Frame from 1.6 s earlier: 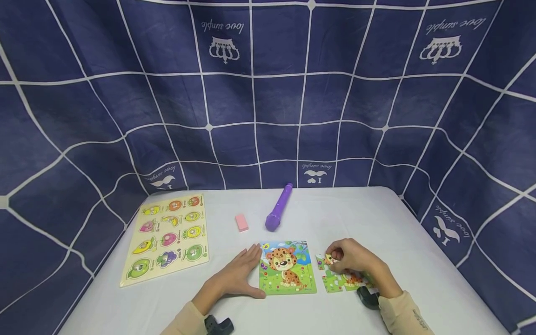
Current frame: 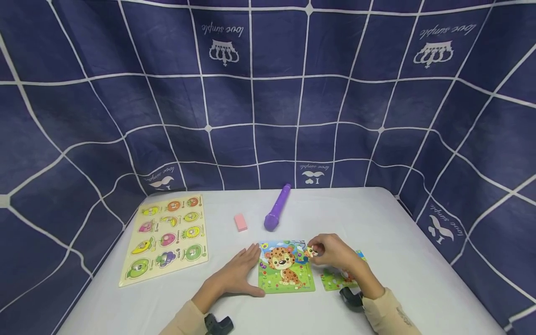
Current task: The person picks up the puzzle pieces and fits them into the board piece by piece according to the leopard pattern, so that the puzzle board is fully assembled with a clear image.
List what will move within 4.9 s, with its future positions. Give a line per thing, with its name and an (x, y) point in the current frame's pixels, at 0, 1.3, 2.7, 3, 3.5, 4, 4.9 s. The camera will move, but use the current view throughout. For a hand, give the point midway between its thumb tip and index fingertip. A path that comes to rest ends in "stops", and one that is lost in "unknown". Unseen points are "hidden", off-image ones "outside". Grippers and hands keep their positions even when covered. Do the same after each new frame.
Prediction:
jigsaw piece with flowers and leopard cheek: (307, 254) (272, 262) stops
right hand: (309, 258) (270, 270) (270, 267) (271, 265) (272, 266) (272, 267) (308, 260)

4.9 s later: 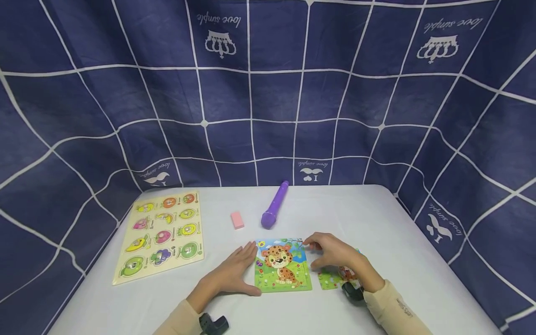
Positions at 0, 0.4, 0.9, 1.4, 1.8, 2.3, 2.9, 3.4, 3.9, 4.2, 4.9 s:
jigsaw piece with leopard face: (338, 258) (338, 258) (340, 257) (338, 256) (338, 257) (338, 258) (339, 257) (338, 256) (337, 256) (333, 255) (310, 256)
right hand: (305, 260) (327, 257) (339, 261) (339, 262) (339, 262) (340, 264) (340, 263) (339, 260) (338, 261) (334, 259) (311, 260)

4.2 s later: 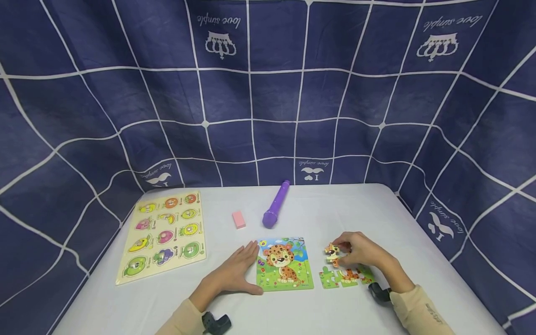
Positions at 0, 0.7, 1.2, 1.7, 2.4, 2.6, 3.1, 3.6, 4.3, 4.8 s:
jigsaw piece with leopard face: (334, 254) (311, 255) (288, 258) (283, 260) stops
right hand: (335, 258) (312, 259) (291, 262) (283, 263) (282, 264) (282, 265) (283, 265) (283, 267) (278, 264) (278, 265)

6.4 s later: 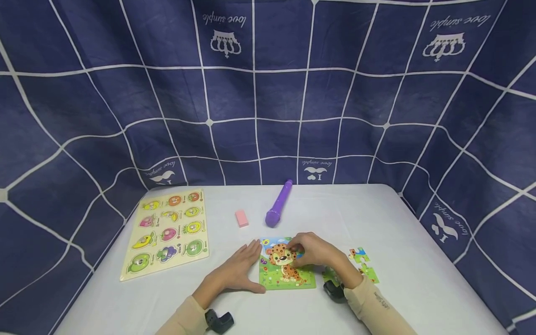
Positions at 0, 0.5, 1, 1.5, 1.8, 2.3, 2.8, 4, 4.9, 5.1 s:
right hand: (287, 262) (308, 258) (333, 256) (353, 258) (359, 260) (363, 260) (363, 260) (365, 263) (360, 257) (358, 258)

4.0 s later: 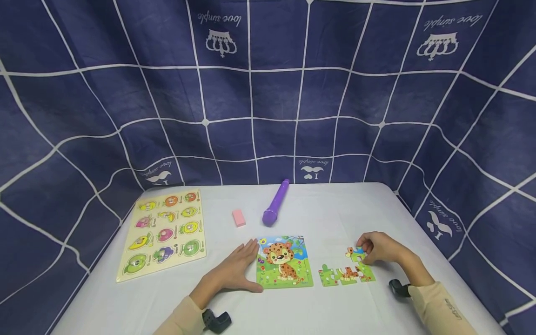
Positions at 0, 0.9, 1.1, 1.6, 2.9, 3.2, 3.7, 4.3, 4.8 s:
blue and green jigsaw piece: (357, 254) (351, 249) (350, 249) (339, 250) (301, 258) stops
right hand: (361, 261) (356, 255) (354, 256) (344, 256) (301, 262) (298, 262) stops

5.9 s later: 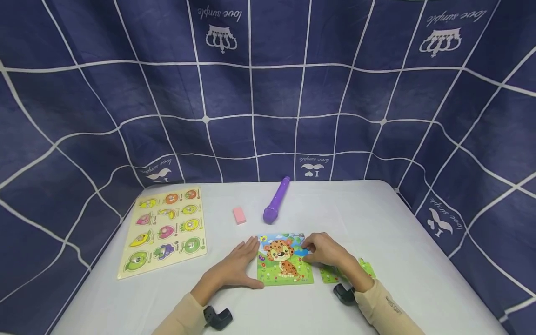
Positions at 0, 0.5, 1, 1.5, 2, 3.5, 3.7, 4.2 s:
green grass corner jigsaw piece: (329, 275) (329, 275) (329, 275) (329, 274) (329, 273) (328, 267) (327, 267) (318, 266)
right hand: (301, 259) (311, 261) (324, 269) (328, 279) (329, 280) (329, 272) (328, 272) (319, 270)

